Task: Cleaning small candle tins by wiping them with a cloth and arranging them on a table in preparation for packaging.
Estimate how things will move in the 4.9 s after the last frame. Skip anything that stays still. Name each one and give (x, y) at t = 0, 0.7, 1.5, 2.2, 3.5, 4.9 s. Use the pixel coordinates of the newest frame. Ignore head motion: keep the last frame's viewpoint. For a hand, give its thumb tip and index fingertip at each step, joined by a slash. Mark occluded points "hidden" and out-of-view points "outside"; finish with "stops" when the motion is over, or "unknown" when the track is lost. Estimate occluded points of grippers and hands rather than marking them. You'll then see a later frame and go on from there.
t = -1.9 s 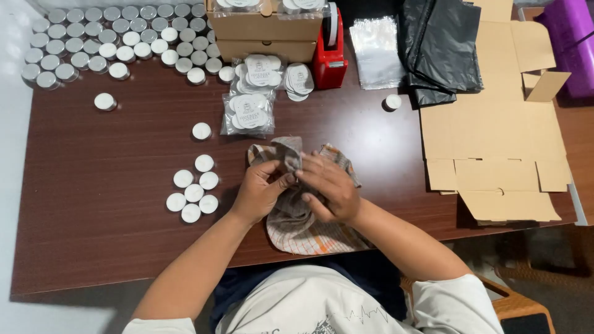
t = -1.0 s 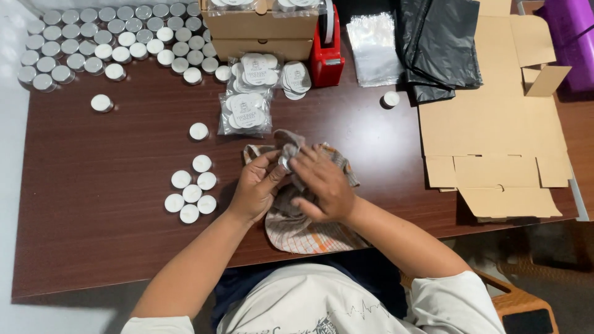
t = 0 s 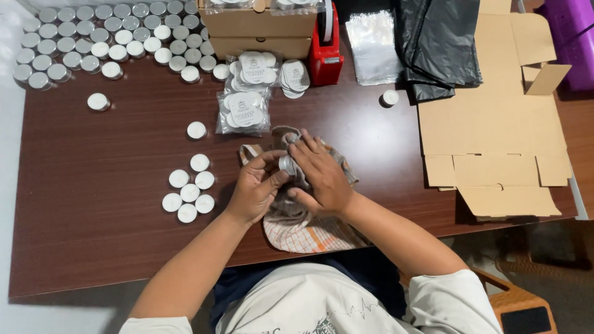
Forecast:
left hand: (286, 171)/(284, 154) (293, 171)/(295, 164) (279, 162)/(281, 146) (291, 167)/(296, 157) (289, 165)/(288, 150) (295, 171)/(294, 154)
right hand: (288, 192)/(289, 147) (287, 216)/(284, 165) (291, 198)/(278, 170) (296, 194)/(283, 164) (299, 178)/(291, 144) (303, 183)/(302, 151)

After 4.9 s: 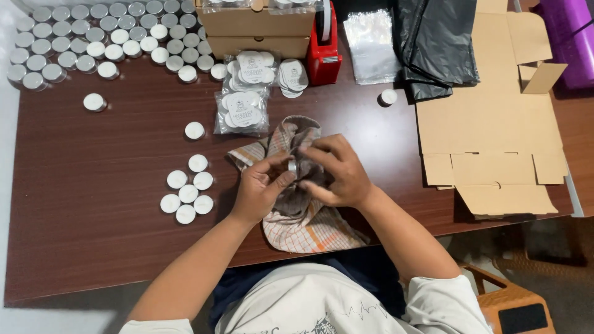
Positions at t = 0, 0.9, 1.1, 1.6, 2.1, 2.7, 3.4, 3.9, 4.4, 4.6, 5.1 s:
checkered cloth with orange stripes: (297, 197) (302, 186) (299, 187) (294, 188) (297, 192) (287, 191) (287, 193) (289, 194) (293, 196) (290, 197) (287, 196)
small round candle tin: (291, 168) (369, 91) stops
small round candle tin: (198, 163) (198, 163) (198, 163) (199, 163) (288, 170) (277, 169) (277, 158) (281, 168) (284, 173) (277, 162) (276, 160)
left hand: (294, 171)/(292, 154) (313, 196)/(310, 178) (262, 163)/(260, 159) (207, 170)/(197, 154) (293, 178)/(294, 160) (280, 162)/(285, 153) (281, 159)/(286, 150) (293, 167)/(295, 159) (293, 177)/(297, 166) (276, 164)/(281, 152) (274, 167)/(279, 155)
right hand: (301, 183)/(301, 151) (365, 107)/(370, 93) (342, 124)/(341, 115) (314, 157)/(310, 149) (309, 165)/(308, 157) (281, 208)/(277, 176) (279, 215)/(280, 165) (283, 214)/(281, 167) (295, 210)/(284, 175) (282, 222)/(274, 178) (280, 221)/(275, 170)

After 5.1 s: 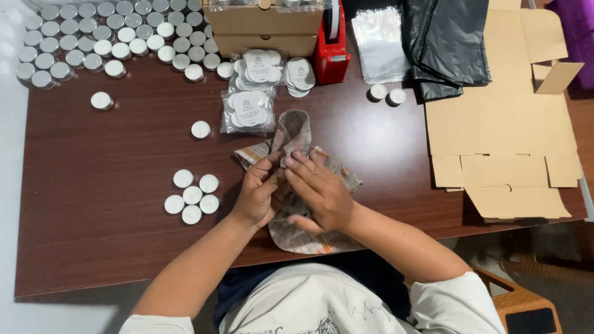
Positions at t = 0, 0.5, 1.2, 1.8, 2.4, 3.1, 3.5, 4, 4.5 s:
checkered cloth with orange stripes: (295, 199) (298, 198) (300, 197) (299, 198) (300, 199) (309, 195) (311, 185) (307, 189) (300, 189)
small round candle tin: (284, 162) (284, 170) (295, 167) (293, 174) (293, 173) (323, 157) (401, 110) stops
left hand: (282, 169)/(288, 156) (293, 166)/(296, 156) (297, 172)/(298, 161) (301, 178)/(301, 166) (303, 176)/(304, 165) (317, 189)/(306, 158) (319, 195)/(314, 173) (267, 174)/(266, 169) (210, 146)/(206, 128)
right hand: (288, 224)/(284, 173) (287, 226)/(284, 173) (287, 221)/(292, 156) (290, 229)/(294, 160) (289, 231)/(291, 165) (317, 167)/(321, 145) (396, 120)/(407, 114) (326, 175)/(325, 153) (325, 164)/(320, 160)

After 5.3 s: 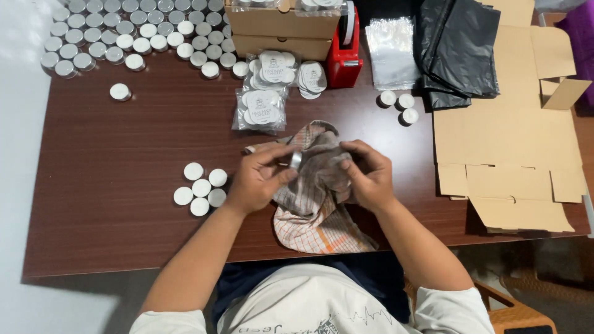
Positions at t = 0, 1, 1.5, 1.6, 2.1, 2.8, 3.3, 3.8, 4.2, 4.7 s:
checkered cloth with orange stripes: (314, 187) (310, 195) (310, 198) (310, 191) (308, 190) (310, 192) (308, 194) (307, 192) (307, 191) (302, 192)
small round candle tin: (295, 161) (305, 172) (308, 172) (296, 180) (296, 161) (306, 167) (299, 177) (293, 172) (297, 169) (290, 164)
left hand: (302, 174)/(300, 148) (311, 178)/(309, 164) (313, 178)/(313, 161) (316, 183)/(313, 170) (304, 173)/(299, 153) (311, 177)/(306, 158) (310, 184)/(308, 178) (295, 175)/(299, 167) (296, 173)/(304, 161) (293, 163)/(297, 157)
right hand: (343, 161)/(343, 143) (307, 208)/(303, 155) (312, 205)/(304, 160) (308, 240)/(295, 193) (299, 225)/(301, 166) (318, 173)/(316, 163) (305, 192)/(300, 172) (303, 184)/(298, 161) (311, 181)/(304, 158) (296, 210)/(297, 163)

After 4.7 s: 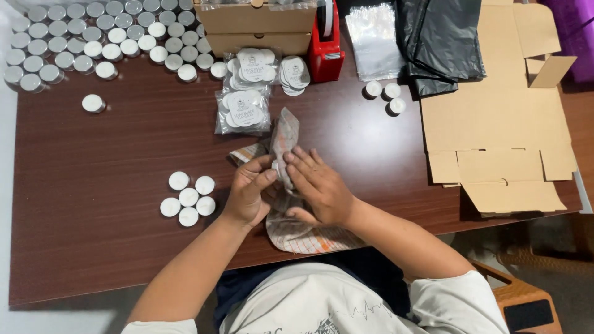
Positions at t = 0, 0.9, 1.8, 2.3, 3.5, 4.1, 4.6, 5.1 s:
checkered cloth with orange stripes: (291, 195) (294, 193) (296, 197) (305, 189) (297, 185) (302, 181) (293, 190) (293, 191)
small round candle tin: (277, 167) (287, 174) (296, 171) (377, 104) stops
small round candle tin: (205, 185) (205, 185) (205, 185) (205, 185) (203, 184) (260, 163) (286, 164) (280, 169)
left hand: (280, 165)/(285, 158) (293, 171)/(293, 166) (301, 179)/(299, 161) (306, 182)/(302, 165) (213, 189)/(203, 169) (270, 176)/(263, 147) (297, 157)/(297, 148) (300, 166)/(295, 160)
right hand: (287, 213)/(285, 165) (287, 205)/(288, 147) (296, 190)/(292, 162) (371, 114)/(383, 107) (312, 157)/(310, 154) (345, 143)/(341, 136) (290, 212)/(291, 155) (297, 216)/(283, 175)

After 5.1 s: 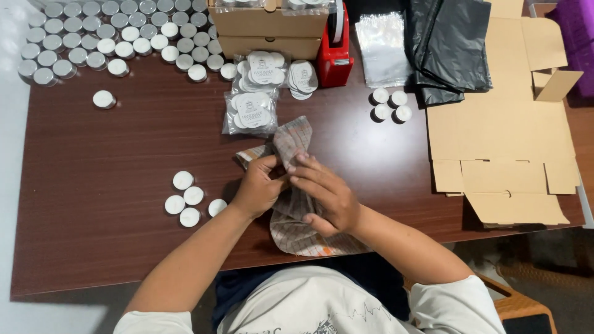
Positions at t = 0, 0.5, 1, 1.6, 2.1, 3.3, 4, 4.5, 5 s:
checkered cloth with orange stripes: (299, 195) (300, 198) (300, 196) (303, 196) (302, 195) (304, 196) (302, 192) (308, 196) (309, 187)
small round candle tin: (287, 173) (285, 173) (285, 169) (296, 162) (296, 160) (298, 166) (281, 153) (312, 172) (389, 125)
left hand: (306, 170)/(301, 164) (309, 168)/(302, 165) (289, 164)/(292, 156) (295, 167)/(294, 150) (300, 170)/(296, 151) (306, 169)/(307, 160) (280, 157)/(287, 145) (311, 182)/(310, 162) (322, 193)/(317, 174)
right hand: (302, 220)/(290, 178) (296, 222)/(286, 176) (293, 228)/(288, 174) (296, 202)/(299, 147) (292, 219)/(298, 153) (297, 217)/(302, 153) (301, 225)/(298, 172) (304, 181)/(301, 164) (383, 135)/(394, 128)

